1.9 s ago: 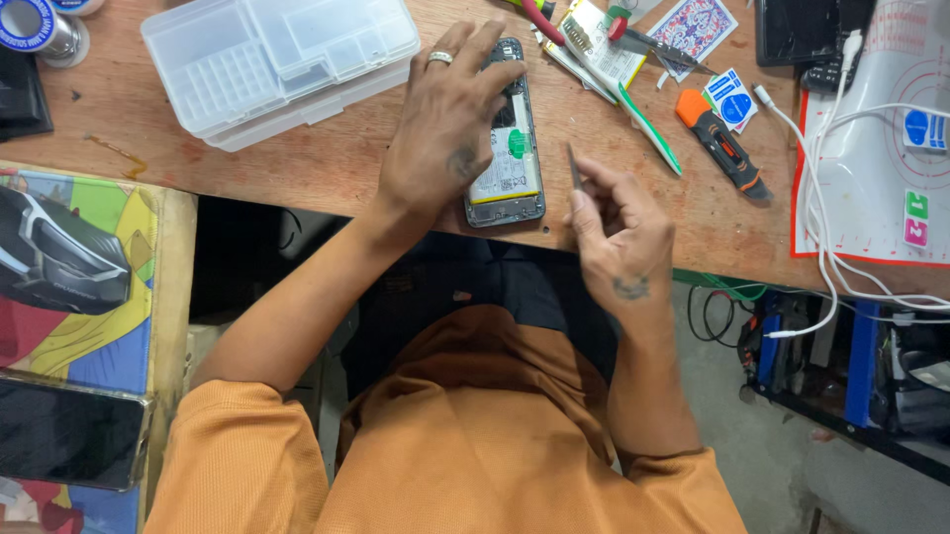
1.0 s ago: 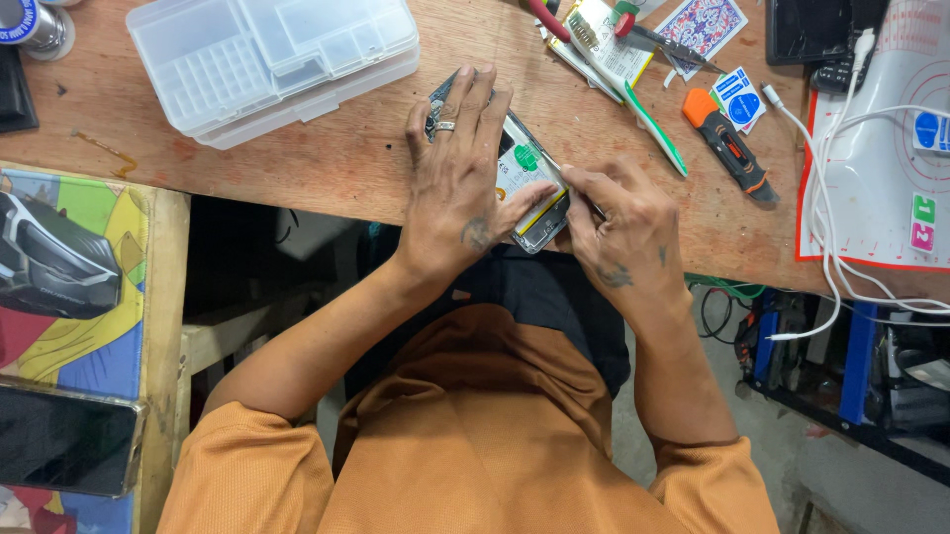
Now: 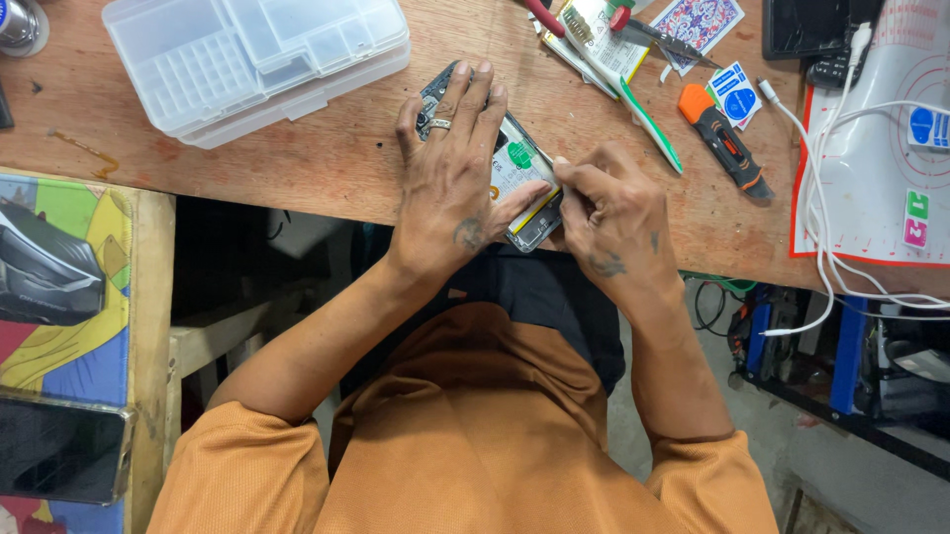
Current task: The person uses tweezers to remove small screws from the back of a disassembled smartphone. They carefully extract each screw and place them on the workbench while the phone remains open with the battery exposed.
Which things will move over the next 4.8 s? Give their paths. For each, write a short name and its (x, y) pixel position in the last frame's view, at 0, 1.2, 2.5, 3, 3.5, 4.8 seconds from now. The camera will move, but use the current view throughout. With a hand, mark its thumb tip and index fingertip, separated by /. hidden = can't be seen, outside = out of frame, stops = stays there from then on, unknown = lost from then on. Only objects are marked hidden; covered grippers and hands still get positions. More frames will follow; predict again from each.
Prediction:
metal tweezers: (560, 171) (584, 165) (561, 176) (567, 170) (564, 170) (553, 163)
left hand: (545, 192)/(496, 87) (545, 144)/(532, 125) (491, 128)/(500, 116) (537, 142)/(539, 131) (538, 137)/(525, 117) (491, 119)/(503, 124)
right hand: (567, 193)/(557, 168) (591, 178)/(589, 153) (571, 191)/(562, 166) (575, 181)/(572, 160) (571, 182)/(571, 159) (562, 186)/(552, 161)

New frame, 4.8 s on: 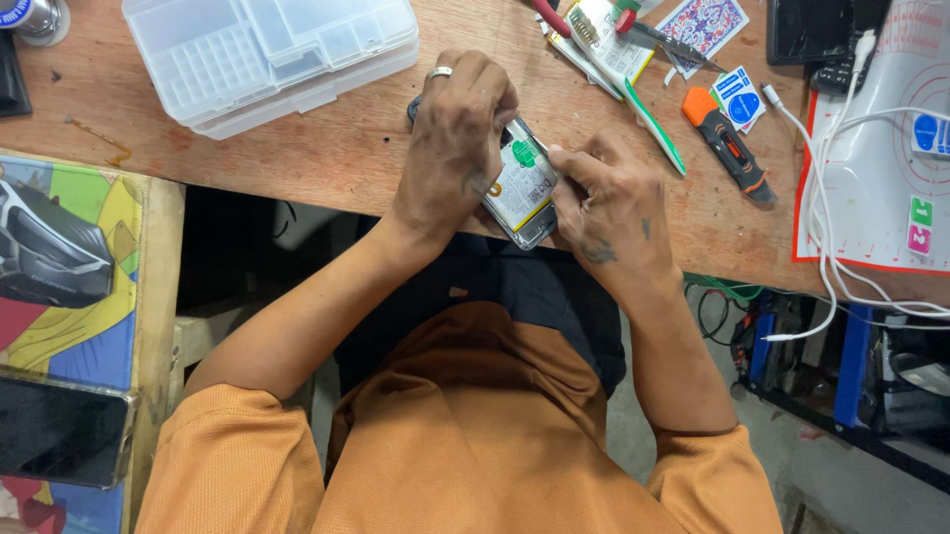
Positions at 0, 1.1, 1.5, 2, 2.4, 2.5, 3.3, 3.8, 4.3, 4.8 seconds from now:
metal tweezers: (552, 156) (571, 144) (577, 147) (572, 154) (566, 151) (564, 153) (548, 155) stops
left hand: (491, 111)/(503, 116) (536, 136)/(528, 125) (524, 129)/(530, 130) (529, 126)/(530, 112) (523, 120)/(524, 111) (527, 113)/(526, 107) (504, 113)/(511, 95) stops
right hand: (561, 179)/(551, 154) (575, 156)/(574, 132) (581, 159)/(580, 137) (580, 168)/(579, 143) (572, 166)/(573, 143) (568, 167)/(570, 142) (560, 175)/(550, 150) (551, 178)/(542, 151) (551, 163)/(539, 142) (550, 150)/(542, 124)

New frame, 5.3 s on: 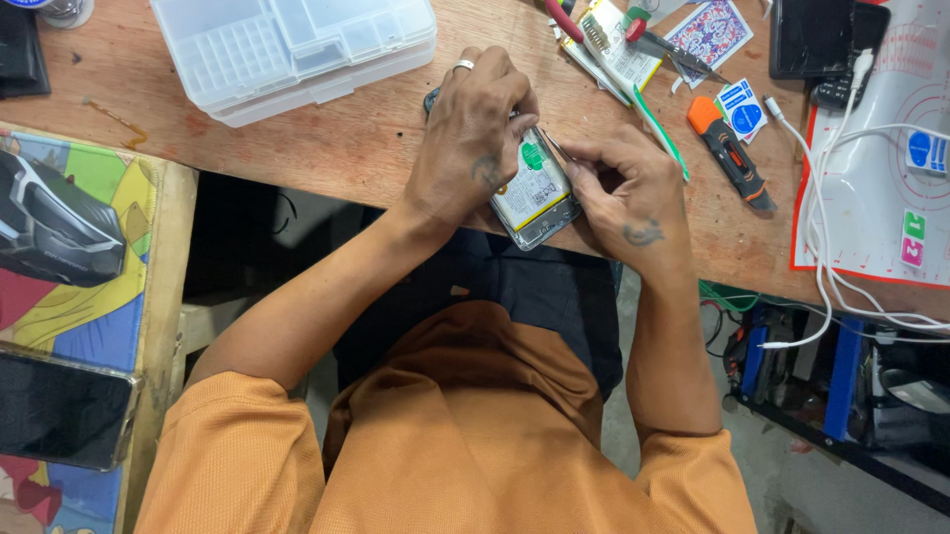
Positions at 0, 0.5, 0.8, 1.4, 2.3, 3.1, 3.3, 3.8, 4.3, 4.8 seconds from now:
metal tweezers: (560, 153) (580, 162) (574, 160) (564, 162) (547, 140) (541, 131) (541, 129) (556, 127) (569, 130) (588, 155)
left hand: (535, 113)/(526, 117) (540, 121)/(534, 123) (525, 114)/(536, 107) (532, 110)/(534, 106) (531, 69)/(517, 72) (514, 77)/(509, 77) (516, 80)/(509, 79) (517, 75)/(506, 72) (544, 77)/(543, 72) (542, 81)/(543, 102)
right hand: (573, 165)/(567, 142) (584, 171)/(581, 150) (580, 175)/(579, 150) (572, 182)/(572, 155) (562, 159)/(555, 136) (554, 156)/(542, 125) (551, 147)/(538, 118) (561, 130)/(546, 107) (576, 137)/(567, 112) (589, 167)/(585, 147)

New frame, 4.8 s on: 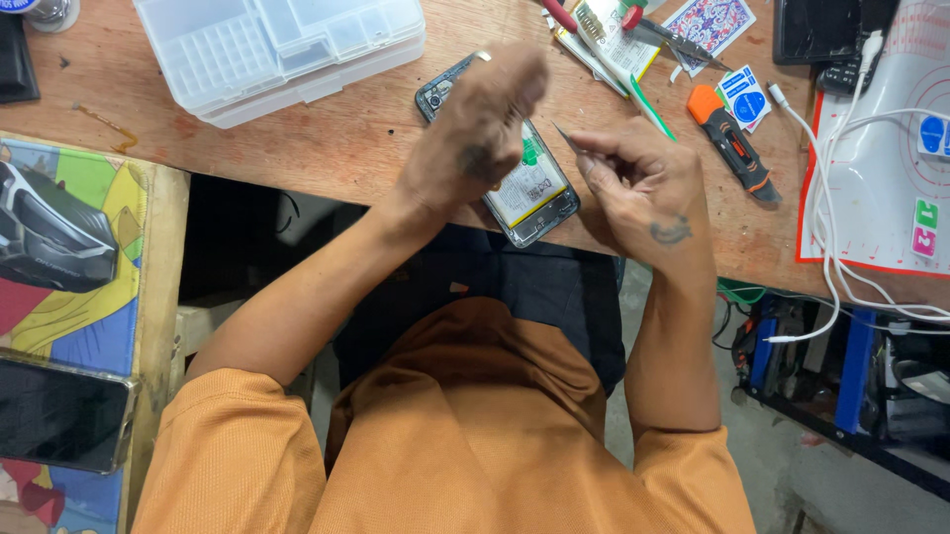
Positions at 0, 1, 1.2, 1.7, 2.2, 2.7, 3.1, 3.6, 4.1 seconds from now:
metal tweezers: (579, 148) (570, 137) (545, 128) (539, 121) (529, 113) (539, 117) (564, 129) stops
left hand: (529, 73)/(530, 95) (507, 94)/(515, 60) (502, 95)/(512, 68) (505, 100)/(511, 66) (506, 101)/(509, 69) (503, 102)/(514, 73) (521, 98)/(517, 107) (530, 72)/(517, 78) (531, 51)/(507, 62)
right hand: (581, 161)/(576, 140) (577, 147)/(575, 122) (555, 141)/(550, 120) (552, 146)/(542, 120) (542, 138)/(528, 110) (550, 128)/(547, 106) (571, 143)/(570, 118) (567, 150)/(567, 123) (572, 153)/(573, 128)

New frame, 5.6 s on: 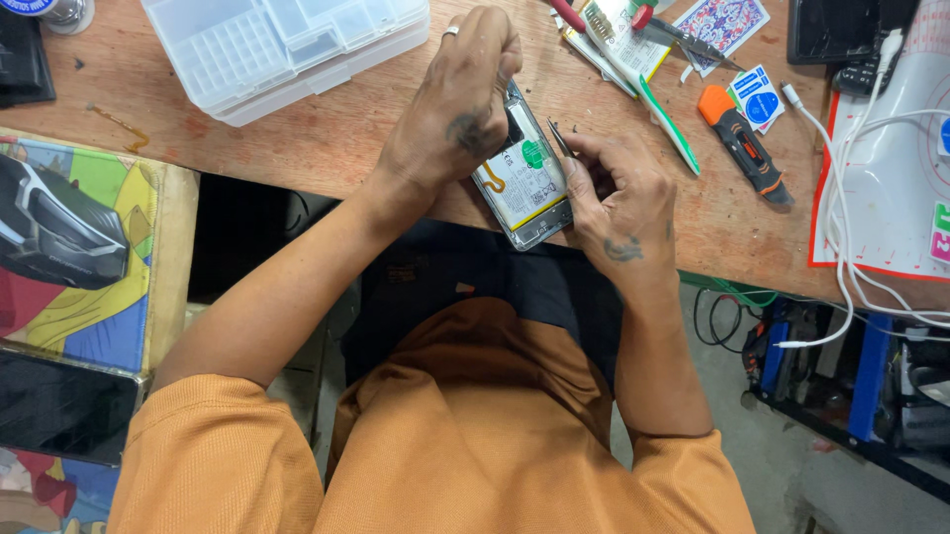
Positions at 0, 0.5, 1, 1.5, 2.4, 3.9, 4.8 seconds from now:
opened smartphone with exposed battery: (505, 151) (508, 153) (508, 153) (503, 161) (501, 170) stops
metal tweezers: (563, 144) (647, 139) (638, 140) (545, 140) (536, 137) (553, 138) (543, 140)
left hand: (497, 66)/(501, 60) (594, 107)/(588, 106) (605, 101)/(575, 103) (524, 145)/(505, 60) (525, 156)/(509, 65) (524, 117)/(518, 107) (507, 79)/(507, 75)
right hand: (568, 161)/(570, 136) (645, 161)/(656, 134) (638, 161)/(649, 134) (554, 156)/(553, 134) (544, 155)/(537, 135) (561, 153)/(554, 130) (548, 149)/(539, 128)

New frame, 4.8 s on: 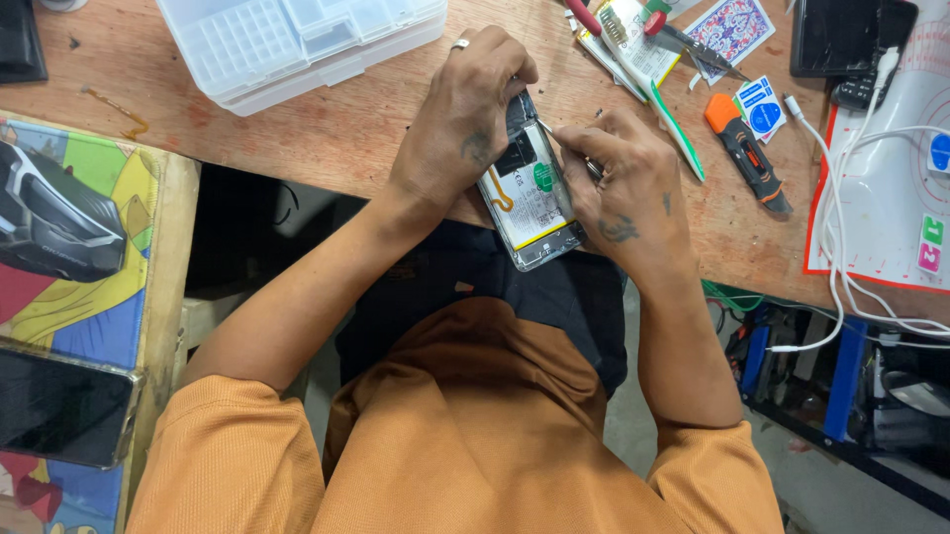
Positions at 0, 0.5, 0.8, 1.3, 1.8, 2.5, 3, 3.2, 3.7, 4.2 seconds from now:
metal tweezers: (561, 142) (548, 129) (552, 124) (562, 134) (562, 129) (563, 127) (575, 131) (580, 131) (617, 157) (628, 140)
left hand: (527, 80)/(528, 76) (517, 82)/(521, 79) (522, 84)/(523, 72) (538, 109)/(531, 116) (536, 100)/(528, 87) (516, 119)/(531, 94) (537, 63)/(525, 83) (551, 80)/(546, 80) (567, 76)/(550, 97) (569, 119)/(594, 106)
right hand: (565, 152)/(558, 130) (557, 149)/(547, 123) (562, 140)/(556, 112) (569, 145)/(565, 122) (573, 147)/(566, 121) (572, 143)/(568, 117) (583, 145)/(580, 117) (591, 148)/(590, 123) (630, 175)/(627, 148) (633, 162)/(639, 131)

